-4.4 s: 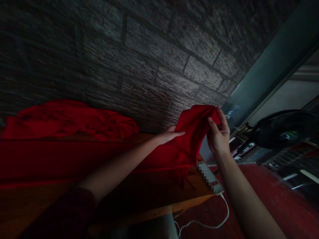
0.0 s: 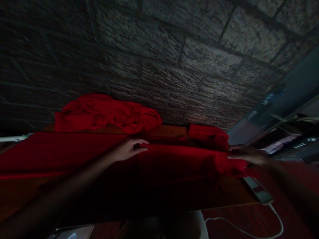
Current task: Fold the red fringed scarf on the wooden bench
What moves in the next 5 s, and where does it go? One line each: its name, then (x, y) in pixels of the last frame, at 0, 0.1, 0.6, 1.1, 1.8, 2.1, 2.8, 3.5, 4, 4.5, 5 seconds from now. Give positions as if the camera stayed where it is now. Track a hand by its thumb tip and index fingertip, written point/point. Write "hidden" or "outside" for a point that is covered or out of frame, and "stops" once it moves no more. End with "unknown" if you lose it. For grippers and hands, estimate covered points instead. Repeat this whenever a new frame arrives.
long red fringed scarf: (147, 163) (146, 163) (154, 164) (154, 163) (156, 162) (155, 162) (158, 160) (158, 160) (158, 160) (156, 160) (155, 159)
left hand: (147, 149)/(149, 145) (147, 150)/(149, 143) (148, 151)/(151, 143) (148, 151)/(152, 144) (149, 151)/(153, 142) (151, 151)/(153, 143) (152, 150)/(154, 144) (151, 149)/(153, 141) (152, 149)/(153, 146) (150, 145)/(151, 145) (150, 142)/(150, 142)

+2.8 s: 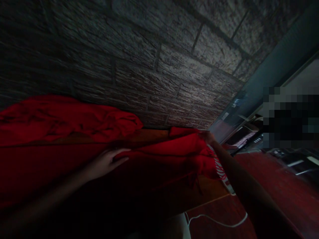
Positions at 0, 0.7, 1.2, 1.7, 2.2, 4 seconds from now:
left hand: (129, 160)/(132, 152) (129, 159)/(132, 149) (129, 158)/(131, 154) (127, 154)/(129, 154) (126, 151)/(128, 150) (129, 158)/(128, 155)
right hand: (195, 136)/(196, 138) (211, 176)/(205, 174) (203, 136)/(203, 135) (206, 135)/(206, 140) (202, 138)/(202, 140) (196, 138)/(197, 139)

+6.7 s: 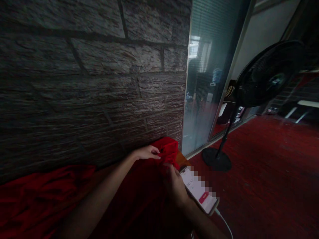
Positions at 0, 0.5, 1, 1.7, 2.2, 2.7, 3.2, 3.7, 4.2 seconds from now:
long red fringed scarf: (142, 193) (141, 189) (151, 181) (152, 177) (154, 177) (152, 177) (152, 178) (153, 180) (146, 190)
left hand: (161, 160)/(161, 157) (159, 156)/(160, 153) (173, 144)/(174, 140) (163, 148)/(166, 143) (170, 142)/(170, 138) (162, 149)/(161, 151) (163, 147)/(164, 148) (161, 149)/(163, 150) (156, 165)/(157, 164)
right hand: (168, 180)/(163, 166) (170, 170)/(169, 165) (184, 154)/(188, 147) (178, 155)/(178, 151) (186, 153)/(188, 148) unknown

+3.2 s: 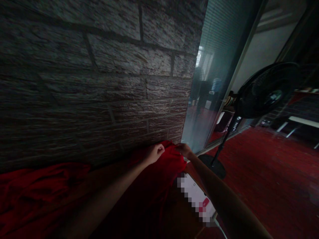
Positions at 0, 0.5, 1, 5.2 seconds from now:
long red fringed scarf: (150, 183) (151, 185) (144, 195) (200, 173)
left hand: (163, 150)/(164, 152) (161, 152)/(163, 154) (156, 169)/(157, 168) (225, 140)/(223, 143)
right hand: (174, 149)/(174, 148) (180, 148)/(178, 149) (189, 154)/(188, 154) unknown

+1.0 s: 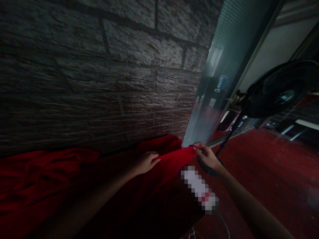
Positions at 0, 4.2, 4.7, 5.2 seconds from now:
long red fringed scarf: (150, 183) (205, 166) (205, 168) (203, 159)
left hand: (161, 160)/(161, 159) (232, 136)/(230, 139) (233, 143)/(230, 145) (233, 127)/(232, 130)

